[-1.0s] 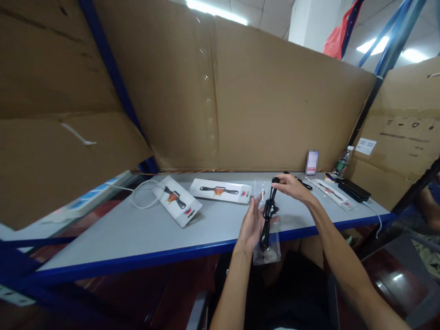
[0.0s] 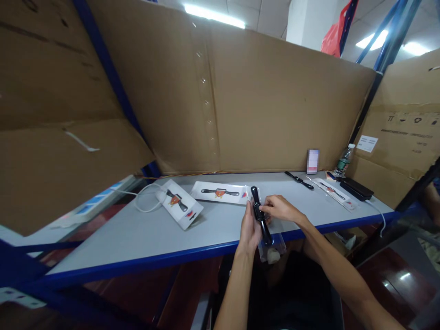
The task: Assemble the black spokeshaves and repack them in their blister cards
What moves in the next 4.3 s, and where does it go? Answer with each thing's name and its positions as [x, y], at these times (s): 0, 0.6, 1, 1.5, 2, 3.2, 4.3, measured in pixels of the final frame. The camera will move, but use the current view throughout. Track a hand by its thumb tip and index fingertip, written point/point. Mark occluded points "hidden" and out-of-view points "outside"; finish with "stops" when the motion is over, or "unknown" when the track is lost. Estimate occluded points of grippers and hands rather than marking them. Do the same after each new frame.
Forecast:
black spokeshave: [260, 214] [259, 206] [259, 213] [259, 212] [259, 211] [268, 211] [293, 224]
right hand: [260, 207]/[266, 213] [258, 210]/[257, 209] [272, 200]/[273, 207] [261, 233]/[266, 230] [261, 220]/[265, 207] [263, 215]/[265, 204] [304, 221]/[310, 220]

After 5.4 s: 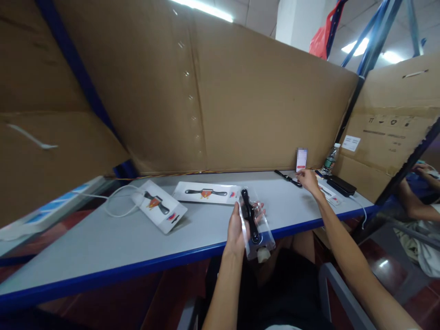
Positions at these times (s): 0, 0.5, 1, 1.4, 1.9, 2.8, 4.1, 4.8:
black spokeshave: [250, 214] [247, 217] [246, 217] [245, 217] [246, 218] [246, 215] [242, 195] hidden
printed backing card with yellow reverse: [328, 192] [328, 192] [330, 187] [337, 186] [367, 182] [314, 289] [263, 241] [250, 219]
left hand: [239, 203]/[249, 199] [237, 205]/[248, 199] [236, 205]/[247, 198] [235, 204]/[246, 198] [235, 205]/[245, 199] [229, 204]/[242, 199] [236, 201]/[255, 199] [232, 201]/[251, 199]
right hand: [297, 177]/[295, 177] [321, 190]/[324, 188] [326, 200]/[329, 195] [330, 198]/[334, 190] [349, 196]/[341, 198] outside/[316, 288] [286, 289]/[274, 266] [264, 249]/[271, 229]

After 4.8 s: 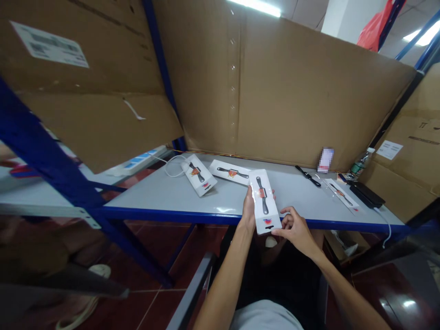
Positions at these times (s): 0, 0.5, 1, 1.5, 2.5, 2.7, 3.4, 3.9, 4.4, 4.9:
printed backing card with yellow reverse: [264, 200] [267, 201] [300, 193] [257, 169] stops
clear plastic blister tray: hidden hidden hidden hidden [335, 189] [335, 189] [339, 189] [317, 186] [269, 207] [268, 204]
printed backing card: [342, 194] [342, 194] [342, 194] [342, 194] [347, 184] [299, 194] [303, 194] stops
left hand: [252, 184]/[269, 187] [257, 184]/[274, 188] [268, 185]/[272, 184] [269, 188]/[273, 190] [271, 186]/[275, 188] [270, 187]/[274, 188] [273, 189]/[276, 188] [273, 187]/[276, 186] [265, 191]/[264, 181] [251, 182]/[268, 181]
right hand: [272, 231]/[281, 216] [271, 232]/[269, 227] [314, 209]/[318, 213] [311, 187]/[310, 185] [355, 197]/[352, 199] [311, 199]/[310, 203] [339, 201]/[342, 198] [329, 212]/[323, 215] [281, 224]/[279, 232] [311, 183]/[313, 182]

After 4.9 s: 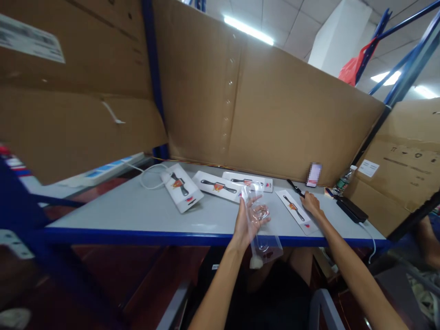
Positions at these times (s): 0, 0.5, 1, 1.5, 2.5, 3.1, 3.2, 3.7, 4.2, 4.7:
black spokeshave: [297, 190] [304, 194] [260, 210] [261, 211] [252, 216] [253, 215] [252, 215] [252, 215] [246, 214] [245, 213]
clear plastic blister tray: [261, 222] [260, 226] [259, 225] [258, 225] [258, 224] [258, 224] [258, 224] [258, 224] [250, 218] [250, 219]
printed backing card: [296, 210] [296, 210] [296, 210] [296, 210] [293, 208] [312, 210] [310, 245] [300, 271] [298, 298] [301, 302]
left hand: [242, 197]/[259, 196] [244, 194]/[259, 192] [242, 196]/[254, 193] [242, 197]/[254, 196] [241, 198]/[255, 197] [241, 199]/[255, 197] [241, 198]/[255, 197] [240, 199]/[255, 197] [229, 202]/[244, 195] [229, 202]/[243, 195]
right hand: [300, 198]/[303, 196] [306, 197]/[310, 204] [264, 224]/[268, 224] [270, 226]/[263, 215] [303, 225]/[308, 219] [327, 237]/[323, 230] [328, 269]/[314, 251] [309, 306]/[298, 303] [320, 322]/[318, 325] [323, 319]/[323, 326]

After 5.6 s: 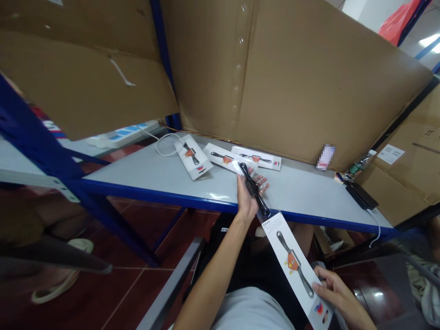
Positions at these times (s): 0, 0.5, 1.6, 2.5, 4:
black spokeshave: [253, 188] [250, 180] hidden hidden hidden
clear plastic blister tray: [256, 192] [251, 177] hidden hidden hidden
printed backing card: [296, 266] [274, 229] [257, 191] [252, 188] [295, 167]
right hand: [311, 284]/[312, 289] [284, 241]/[286, 246] [273, 215]/[269, 228] [270, 206]/[274, 225] [309, 173]/[309, 173]

